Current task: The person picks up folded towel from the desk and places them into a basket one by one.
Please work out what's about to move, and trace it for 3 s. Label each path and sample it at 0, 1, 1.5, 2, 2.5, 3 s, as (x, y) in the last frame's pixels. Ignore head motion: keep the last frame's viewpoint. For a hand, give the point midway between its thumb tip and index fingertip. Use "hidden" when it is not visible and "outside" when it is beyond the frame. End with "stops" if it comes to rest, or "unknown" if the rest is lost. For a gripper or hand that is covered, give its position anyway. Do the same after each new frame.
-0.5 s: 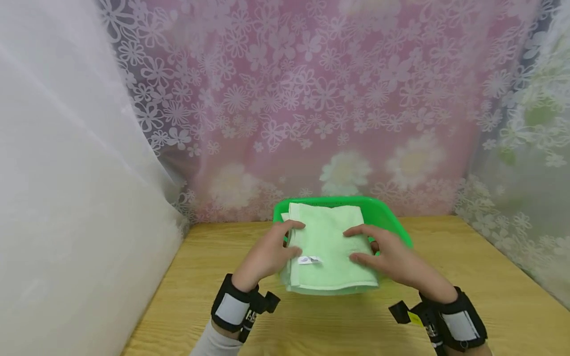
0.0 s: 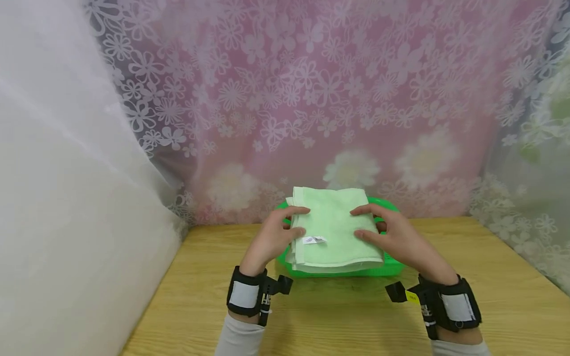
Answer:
left hand: (312, 221) (313, 213) (311, 229) (308, 232) (320, 231) (331, 243)
right hand: (355, 224) (350, 213) (352, 225) (358, 230) (351, 231) (345, 244)

